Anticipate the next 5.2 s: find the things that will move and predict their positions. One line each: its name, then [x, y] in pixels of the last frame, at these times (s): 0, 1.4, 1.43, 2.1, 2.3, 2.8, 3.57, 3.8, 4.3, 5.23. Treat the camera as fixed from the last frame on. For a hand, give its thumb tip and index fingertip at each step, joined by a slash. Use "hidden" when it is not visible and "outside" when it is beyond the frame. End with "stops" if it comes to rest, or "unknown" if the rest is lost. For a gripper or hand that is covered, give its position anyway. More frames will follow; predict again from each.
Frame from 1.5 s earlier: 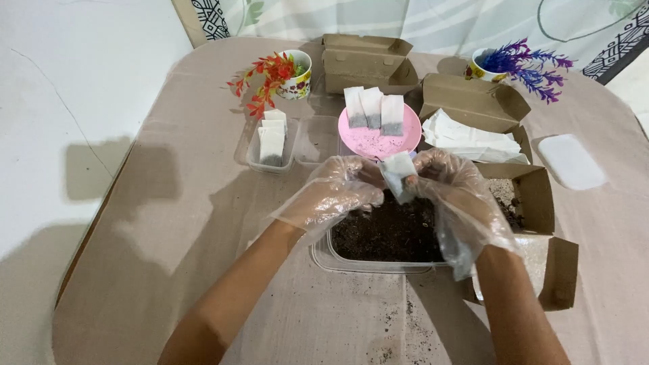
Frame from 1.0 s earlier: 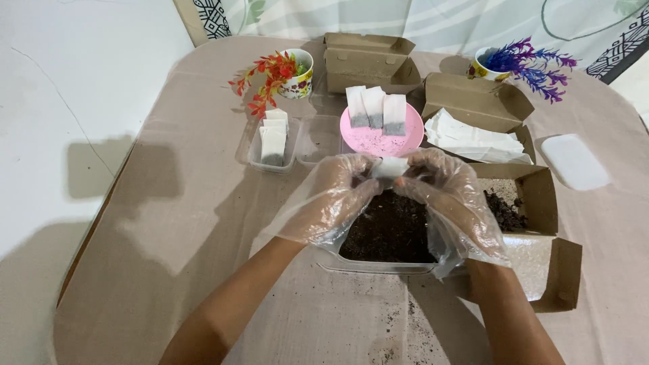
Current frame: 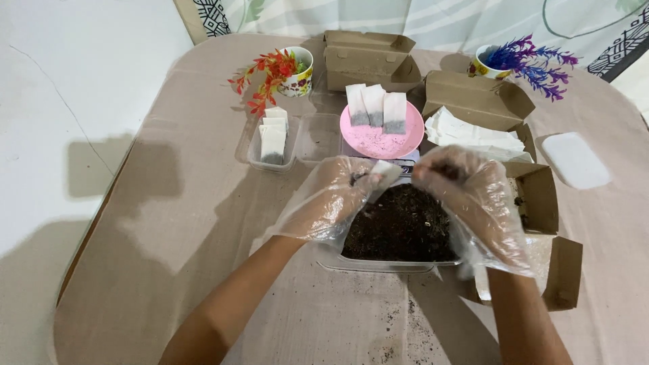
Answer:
filled white tea bag: [383, 175] [414, 187] [411, 190] [398, 198] [398, 188] [401, 188] [402, 185] [401, 177] [356, 109] [355, 118]
left hand: [387, 190]/[384, 199] [369, 171]/[386, 167] [366, 169]/[385, 166] [422, 211]/[422, 183] [394, 198]/[398, 191] [383, 212]/[396, 206] [396, 201]/[396, 194] [385, 197]/[386, 191] [382, 193]/[384, 193] [374, 164]/[376, 176]
right hand: [407, 170]/[415, 168] [407, 184]/[410, 187] [406, 188]/[407, 191] [399, 179]/[402, 175] [402, 183]/[407, 171] [409, 189]/[410, 182] [412, 187]/[406, 188] [409, 166]/[406, 165] [360, 109]/[355, 106] [410, 206]/[383, 208]

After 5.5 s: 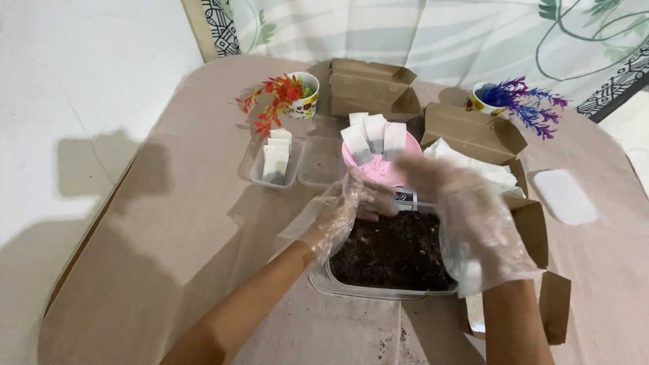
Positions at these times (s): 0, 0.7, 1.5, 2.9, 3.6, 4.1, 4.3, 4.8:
empty white paper tea bag: hidden hidden [451, 162] [382, 211] [389, 238] [387, 242] [385, 240] [378, 210]
left hand: [359, 192]/[388, 197] [426, 268]/[418, 273] [362, 176]/[379, 195] [369, 190]/[374, 184] [400, 221]/[393, 217] [405, 224]/[397, 217] [402, 223]/[395, 217] [381, 195]/[373, 199]
right hand: [486, 252]/[429, 155] [417, 169]/[424, 134] [463, 174]/[469, 169] [416, 216]/[409, 195] [415, 190]/[423, 182] [399, 208]/[395, 201] [419, 201]/[418, 194] [400, 210]/[384, 191]

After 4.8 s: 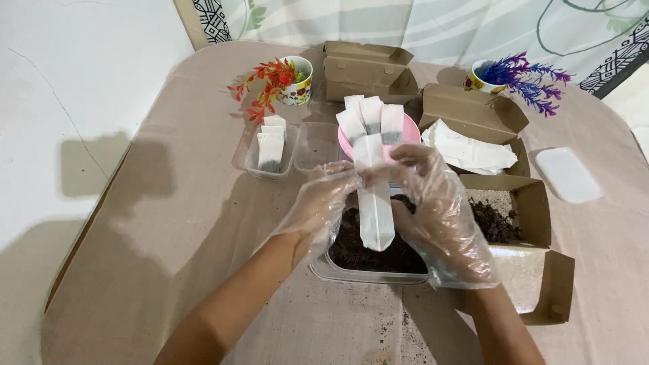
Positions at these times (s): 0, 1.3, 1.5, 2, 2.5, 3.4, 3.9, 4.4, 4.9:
empty white paper tea bag: [373, 193] [389, 177] [389, 176] [389, 178] [382, 183] [390, 205] [388, 201] [396, 194] [413, 186]
left hand: [376, 178]/[368, 183] [378, 178]/[390, 156] [380, 176]/[389, 166] [387, 172]/[389, 168] [384, 166]/[384, 180] [395, 187]/[396, 199] [394, 184]/[365, 207] [397, 204]/[390, 192] [397, 195]/[389, 189]
right hand: [396, 193]/[379, 173] [393, 178]/[392, 171] [391, 177]/[389, 175] [391, 178]/[394, 183] [389, 182]/[390, 182] [399, 198]/[394, 172] [396, 190]/[397, 182] [402, 176]/[403, 171] [422, 176]/[429, 174]

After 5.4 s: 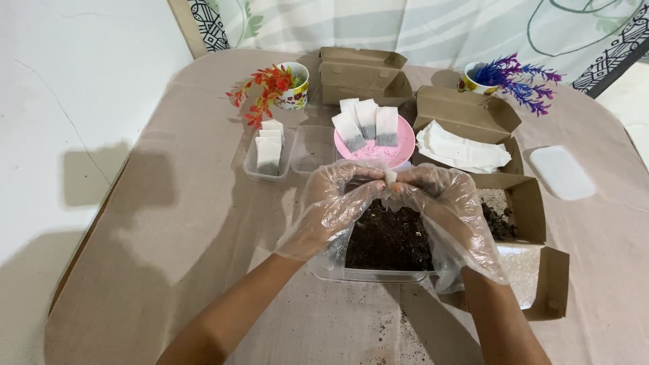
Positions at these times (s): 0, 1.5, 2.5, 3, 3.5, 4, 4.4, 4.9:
left hand: [387, 178]/[381, 170] [389, 176]/[381, 179] [389, 168]/[379, 167] [396, 170]/[387, 177] [388, 170]/[385, 174] [384, 175]/[382, 179] [382, 174]/[392, 179] [388, 180]/[380, 177]

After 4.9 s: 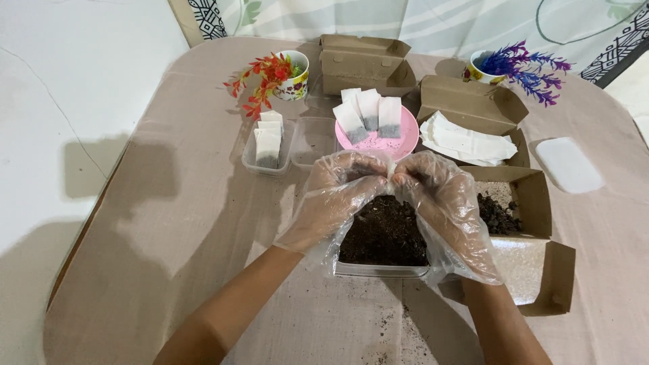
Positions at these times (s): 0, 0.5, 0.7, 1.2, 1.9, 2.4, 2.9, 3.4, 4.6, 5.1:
empty white paper tea bag: [390, 172] [390, 169] [391, 169] [389, 171] [390, 167] [384, 171] [375, 190] [382, 206] [385, 174] [396, 174]
left hand: [391, 174]/[383, 171] [390, 173]/[383, 162] [389, 174]/[381, 166] [378, 165]/[375, 176] [385, 169]/[377, 164] [385, 170]/[384, 165] [376, 173]/[382, 163] [373, 180]/[378, 167] [366, 186]/[373, 190] [387, 185]/[386, 188]
right hand: [392, 175]/[390, 180] [389, 173]/[390, 171] [391, 173]/[393, 171] [394, 178]/[390, 166] [390, 178]/[393, 169] [392, 175]/[391, 176] [381, 191]/[371, 172] [391, 190]/[380, 185] [396, 189]/[394, 178] [384, 196]/[391, 184]

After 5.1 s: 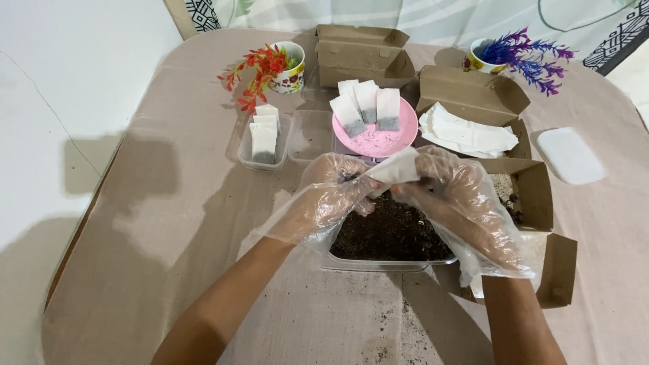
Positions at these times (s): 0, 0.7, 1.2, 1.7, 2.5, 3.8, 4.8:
empty white paper tea bag: [394, 168] [398, 161] [398, 165] [389, 163] [370, 155] [372, 153] [382, 173]
left hand: [385, 180]/[384, 182] [383, 163]/[394, 160] [374, 164]/[382, 161] [368, 162]/[375, 159] [355, 158]/[348, 153] [332, 151]/[347, 155] [359, 171]/[367, 172]
right hand: [382, 191]/[390, 178] [398, 175]/[409, 139] [388, 178]/[398, 155] [405, 173]/[408, 171] [396, 221]/[382, 222] [362, 232]/[362, 214] [413, 200]/[405, 188]

